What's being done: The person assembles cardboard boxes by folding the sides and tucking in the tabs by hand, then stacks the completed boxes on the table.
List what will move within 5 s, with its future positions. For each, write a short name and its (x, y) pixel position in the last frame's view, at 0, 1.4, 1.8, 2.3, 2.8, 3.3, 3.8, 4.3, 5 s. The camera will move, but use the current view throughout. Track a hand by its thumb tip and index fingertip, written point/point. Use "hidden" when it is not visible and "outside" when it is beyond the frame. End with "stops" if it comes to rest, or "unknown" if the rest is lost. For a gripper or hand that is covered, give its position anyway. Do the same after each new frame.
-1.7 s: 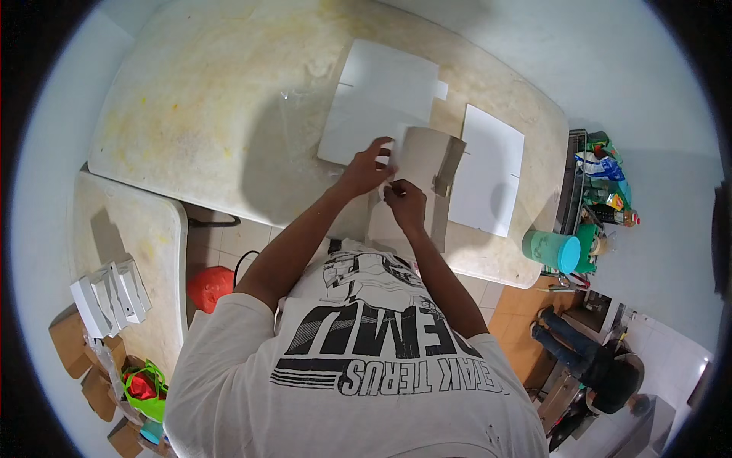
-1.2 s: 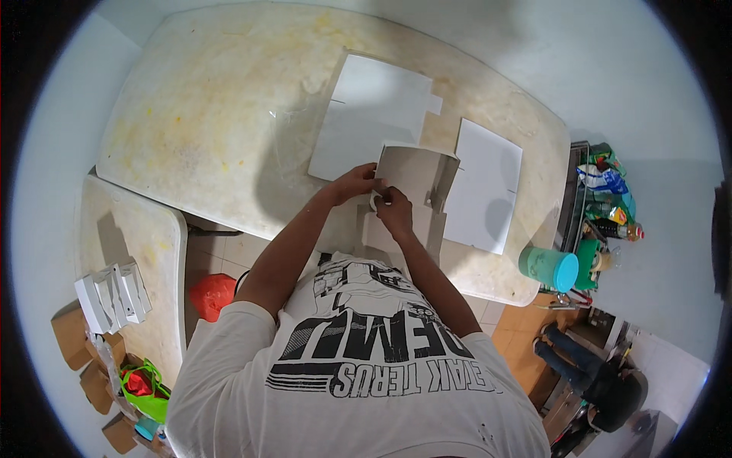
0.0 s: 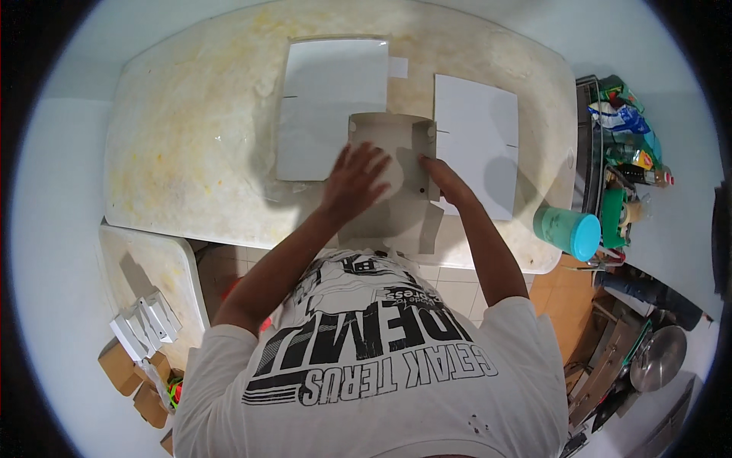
white and gray folding cardboard box: (391, 192) (372, 215) (385, 229) (385, 234) (390, 222) (383, 125) (347, 144) (354, 171) (370, 180)
left hand: (384, 178)/(369, 144) (350, 201)/(346, 183) (350, 225)/(354, 209) (356, 219)/(350, 216) (350, 202)/(355, 199) (340, 165)/(337, 145) (306, 201)/(309, 195) (313, 187)/(309, 181) (323, 189)/(325, 190)
right hand: (421, 152)/(416, 162) (374, 238)/(369, 197) (375, 243)/(369, 218) (399, 220)/(405, 215) (405, 209)/(421, 201) (411, 124)/(406, 103) (379, 127)/(402, 104) (338, 189)/(357, 175) (338, 194)/(346, 194)

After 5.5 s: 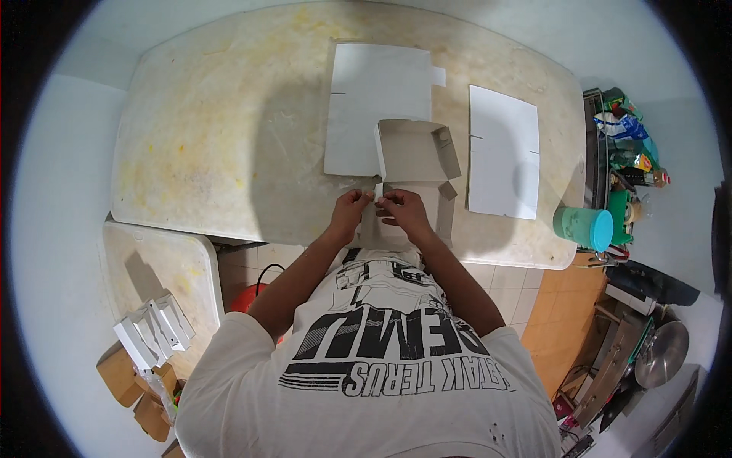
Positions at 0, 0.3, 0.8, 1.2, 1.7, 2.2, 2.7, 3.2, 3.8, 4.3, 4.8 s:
white and gray folding cardboard box: (412, 183) (408, 184) (400, 187) (401, 192) (402, 197) (405, 192) (400, 186) (387, 184) (384, 186) (373, 180) (350, 186)
left hand: (371, 191)/(370, 198) (370, 203)/(364, 202) (355, 211)/(361, 216) (355, 213)/(356, 216) (353, 213)/(353, 216) (357, 210)/(358, 212) (359, 201)/(350, 195) (353, 202)/(347, 200) (348, 202)/(344, 203) (343, 191)/(338, 191) (388, 185)/(383, 190)
right hand: (380, 198)/(381, 197) (377, 197)/(378, 193) (369, 213)/(371, 213) (369, 217)/(368, 218) (369, 219)/(370, 218) (370, 214)/(376, 214) (363, 218)/(363, 212) (355, 204)/(357, 198) (357, 202)/(362, 199) (426, 190)/(431, 184) (398, 210)/(399, 202)

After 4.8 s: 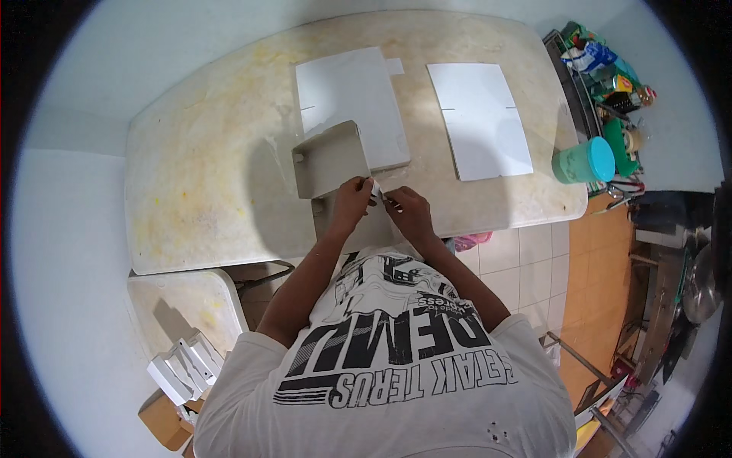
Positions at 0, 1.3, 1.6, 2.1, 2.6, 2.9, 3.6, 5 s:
white and gray folding cardboard box: (340, 189) (337, 194) (340, 195) (345, 194) (347, 191) (350, 191) (352, 188) (355, 134)
left hand: (375, 179)/(374, 186) (373, 195)/(376, 198) (370, 197)/(372, 200) (377, 197)/(376, 202) (378, 196)/(380, 198) (371, 197)/(371, 199) (322, 199)/(314, 207) (344, 179)/(336, 181)
right hand: (391, 200)/(390, 192) (384, 196)/(389, 187) (382, 200)/(386, 198) (379, 196)/(389, 197) (385, 195)/(389, 191) (385, 194)/(391, 193) (385, 191)/(394, 196) (370, 200)/(372, 197)

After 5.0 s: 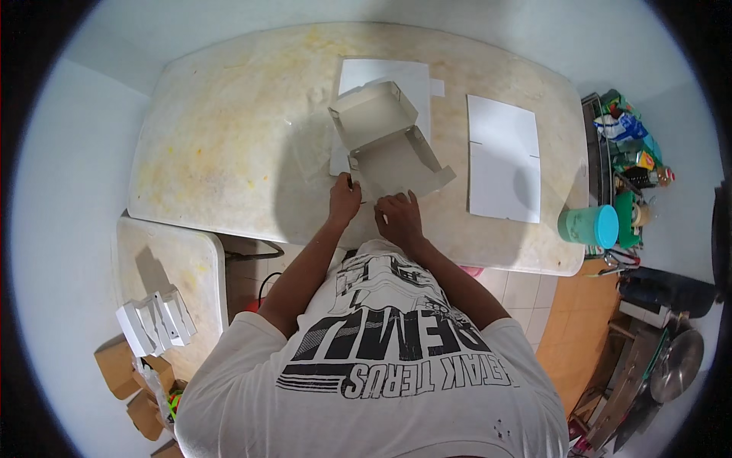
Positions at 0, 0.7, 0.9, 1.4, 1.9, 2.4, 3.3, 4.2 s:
white and gray folding cardboard box: (383, 140) (379, 149) (397, 152) (411, 189) (408, 196) stops
left hand: (360, 180)/(351, 179) (373, 203)/(369, 201) (377, 206)/(373, 201) (372, 232)/(367, 224) (366, 238)/(363, 230) (374, 236)/(365, 223) (365, 229)/(359, 228) (361, 221)/(353, 219)
right hand: (381, 206)/(383, 204) (381, 196)/(386, 193) (389, 207)/(394, 202) (385, 237)/(385, 229) (378, 243)/(379, 238) (376, 238)/(376, 239) (369, 235)/(370, 233) (450, 244)/(449, 240)

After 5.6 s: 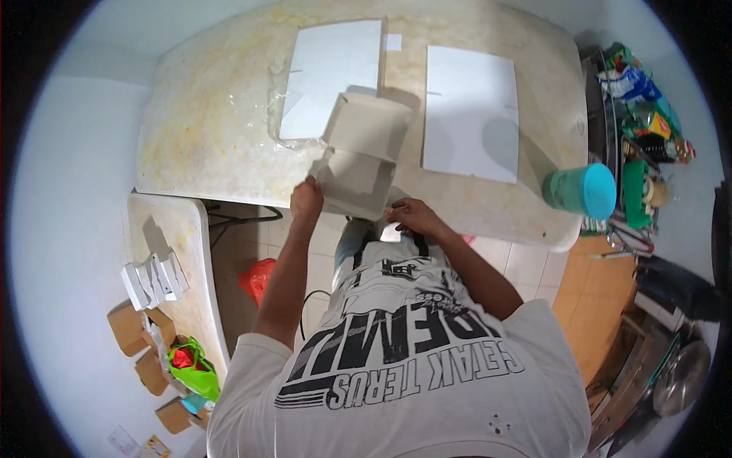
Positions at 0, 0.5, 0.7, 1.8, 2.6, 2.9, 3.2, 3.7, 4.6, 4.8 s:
white and gray folding cardboard box: (360, 155) (361, 155) (348, 158) (349, 178) (370, 158) (379, 146) (369, 146) (370, 142) (361, 152) (358, 153)
left hand: (319, 182)/(313, 182) (385, 205)/(376, 202) (381, 196)/(378, 198) (397, 198)/(390, 202) (413, 207)/(407, 202) (400, 205)/(397, 205) (399, 203)/(396, 201) (404, 201)/(402, 197) (393, 192)/(385, 194) (388, 193)/(384, 197)
right hand: (389, 209)/(392, 211) (387, 222)/(390, 209) (394, 208)/(400, 197) (409, 196)/(412, 187) (410, 181)/(419, 187) (412, 177)/(418, 180) (411, 180)/(414, 172) (405, 185)/(407, 177) (405, 194)/(407, 185) (400, 197)/(401, 185)

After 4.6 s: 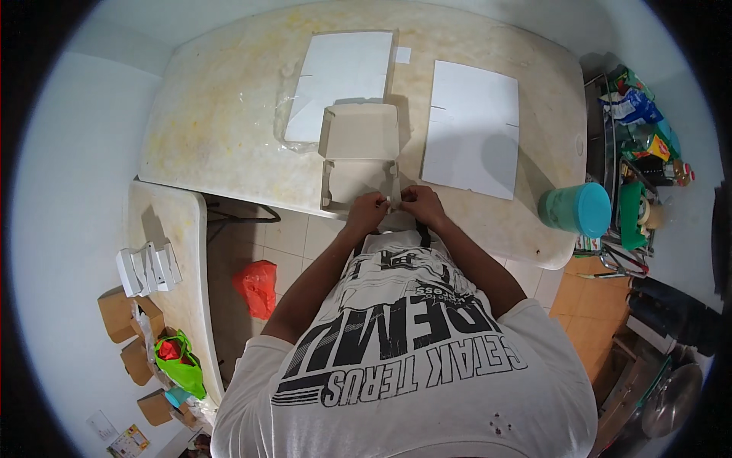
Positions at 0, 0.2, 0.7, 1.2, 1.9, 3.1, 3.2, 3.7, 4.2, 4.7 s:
white and gray folding cardboard box: (360, 160) (358, 161) (359, 164) (359, 165) (360, 165) (388, 166) (388, 166) (382, 166) (370, 172) (372, 178)
left hand: (389, 202)/(382, 204) (384, 202)/(380, 207) (383, 203)/(385, 208) (387, 206)/(386, 206) (388, 209)/(386, 210) (341, 181)/(341, 177) (340, 180)/(340, 177) (337, 182)/(336, 179) (334, 190)/(327, 185) (335, 164)/(343, 153)
right hand: (401, 204)/(403, 195) (396, 207)/(397, 196) (395, 206)/(399, 193) (395, 211)/(400, 199) (406, 214)/(400, 204) (401, 228)/(396, 223) (400, 229)/(394, 224) (396, 226)/(389, 222) (395, 213)/(395, 199) (416, 176)/(416, 159)

